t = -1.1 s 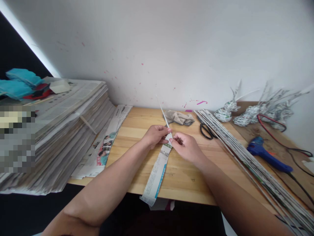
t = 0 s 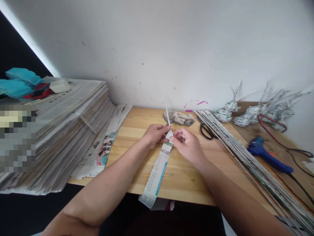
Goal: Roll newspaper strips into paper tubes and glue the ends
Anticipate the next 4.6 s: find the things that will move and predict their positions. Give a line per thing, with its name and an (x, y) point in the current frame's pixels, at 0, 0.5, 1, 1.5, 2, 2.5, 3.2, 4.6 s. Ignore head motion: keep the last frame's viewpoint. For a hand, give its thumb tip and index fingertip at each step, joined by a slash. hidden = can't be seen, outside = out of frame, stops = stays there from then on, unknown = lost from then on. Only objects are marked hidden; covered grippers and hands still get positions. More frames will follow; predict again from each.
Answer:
newspaper strip / rolled paper tube: (167, 146) (167, 145) (168, 146) (167, 145) (166, 143) (166, 144) (176, 155) (182, 159)
left hand: (173, 126)/(170, 131) (173, 126)/(171, 132) (173, 127)/(171, 132) (171, 124)/(170, 129) (172, 123)/(170, 129) (172, 126)/(171, 131) (187, 149)/(186, 148) (191, 160)/(190, 156)
right hand: (172, 137)/(174, 136) (172, 138)/(170, 130) (173, 139)/(168, 132) (171, 137)/(172, 133) (171, 135)/(171, 140) (171, 140)/(177, 146) (182, 132)/(178, 136) (182, 134)/(181, 138)

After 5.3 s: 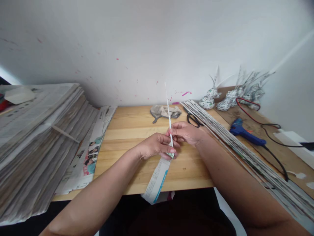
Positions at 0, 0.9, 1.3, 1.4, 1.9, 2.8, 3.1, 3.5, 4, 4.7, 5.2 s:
newspaper strip / rolled paper tube: (171, 151) (168, 140) (166, 125) (166, 122) (162, 122) (154, 118) (151, 115) (151, 118) (158, 120) stops
left hand: (177, 152)/(180, 147) (170, 149)/(171, 144) (125, 127)/(126, 122) (112, 114)/(113, 105) (165, 123)/(166, 125) (155, 117)/(155, 117) (153, 116)/(153, 116) (153, 117)/(153, 117) (159, 122)/(159, 121) (158, 120)/(158, 122) (159, 121)/(161, 121)
right hand: (168, 131)/(168, 135) (168, 135)/(171, 134) (172, 120)/(176, 120) (172, 118)/(176, 119) (167, 119)/(171, 120) (167, 116)/(167, 115) (166, 117)/(168, 113) (158, 129)/(153, 126) (166, 125)/(165, 125) (165, 126)/(164, 127) (164, 128)/(163, 130)

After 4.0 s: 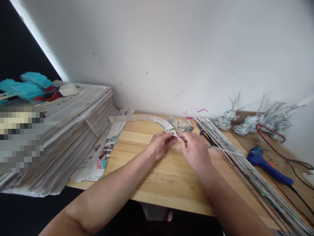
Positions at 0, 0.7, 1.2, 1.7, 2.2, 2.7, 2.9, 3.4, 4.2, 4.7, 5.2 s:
right hand: (180, 138)/(179, 138) (179, 139)/(177, 139) (178, 140)/(176, 142) (178, 142)/(175, 143) (177, 142)/(175, 145) (175, 143)/(175, 145) (176, 142)/(177, 148) (175, 144)/(176, 145) stops

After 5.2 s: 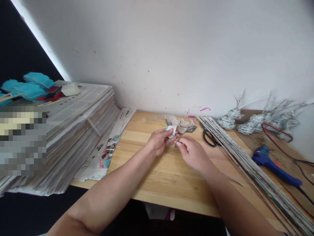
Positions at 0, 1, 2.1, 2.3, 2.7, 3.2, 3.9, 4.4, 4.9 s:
newspaper strip / rolled paper tube: (173, 134) (172, 134) (171, 136) (172, 138) (172, 136) (169, 132) (168, 132) (167, 132) (169, 135)
left hand: (172, 130)/(174, 130) (170, 129)/(173, 129) (167, 127)/(170, 127) (168, 127)/(170, 127) (167, 126)/(170, 126) (162, 121)/(164, 122) (161, 122)/(163, 122) (160, 121)/(162, 121) (163, 122)/(165, 122)
right hand: (177, 143)/(177, 146) (177, 142)/(179, 147) (178, 142)/(179, 149) (176, 143)/(177, 143) (175, 140)/(178, 142) (172, 133)/(173, 137) (170, 133)/(171, 137) stops

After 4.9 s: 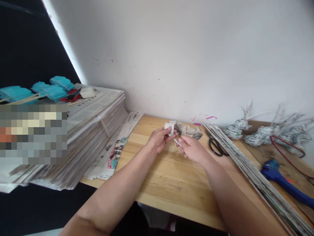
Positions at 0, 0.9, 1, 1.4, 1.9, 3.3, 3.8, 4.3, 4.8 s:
left hand: (170, 128)/(172, 128) (169, 127)/(170, 127) (169, 127)/(170, 127) (168, 127)/(170, 127) (169, 127)/(171, 127) (167, 126)/(170, 127) (166, 126)/(169, 127) (162, 124)/(165, 123) (162, 123)/(165, 124)
right hand: (178, 139)/(177, 144) (175, 140)/(174, 147) (174, 141)/(175, 145) (174, 142)/(176, 145) (175, 139)/(175, 146) (174, 140)/(175, 148) (173, 140)/(172, 149) (176, 138)/(176, 144) (176, 138)/(174, 149)

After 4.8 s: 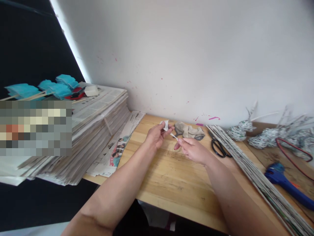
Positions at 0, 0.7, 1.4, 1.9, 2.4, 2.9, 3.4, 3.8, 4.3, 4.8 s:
newspaper strip / rolled paper tube: (175, 138) (176, 137) (178, 136) (180, 135) (179, 136) (178, 136) (179, 138) (180, 141) (181, 141) (178, 139)
left hand: (165, 123)/(167, 123) (169, 126)/(171, 125) (179, 131)/(180, 131) (182, 135)/(180, 136) (180, 136)/(178, 135) (180, 135)/(178, 135) (182, 139)/(180, 136) (180, 138)/(179, 135) stops
right hand: (178, 138)/(176, 148) (179, 140)/(178, 144) (177, 139)/(178, 143) (181, 136)/(181, 137) (180, 137)/(179, 135) (180, 137)/(178, 138) (180, 138)/(178, 139) (180, 138)/(177, 137) (180, 137)/(178, 133) (180, 139)/(179, 139)

